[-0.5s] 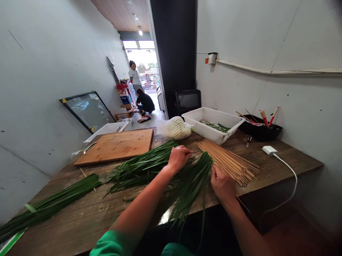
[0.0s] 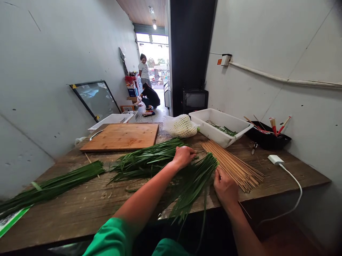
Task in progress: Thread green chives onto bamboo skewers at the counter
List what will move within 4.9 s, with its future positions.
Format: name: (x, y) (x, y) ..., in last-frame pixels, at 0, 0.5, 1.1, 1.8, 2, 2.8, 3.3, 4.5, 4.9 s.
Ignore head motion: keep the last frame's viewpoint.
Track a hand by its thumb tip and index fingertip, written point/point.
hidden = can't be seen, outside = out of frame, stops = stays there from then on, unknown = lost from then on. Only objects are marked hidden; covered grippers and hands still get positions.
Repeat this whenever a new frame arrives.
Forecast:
left hand: (195, 155)/(196, 155) (199, 151)/(200, 152) (198, 155)/(203, 157) (199, 157)/(206, 157) (203, 157)/(206, 157) (195, 156)/(194, 158) (198, 153)/(201, 155) (200, 153)/(202, 157) (199, 153)/(200, 159)

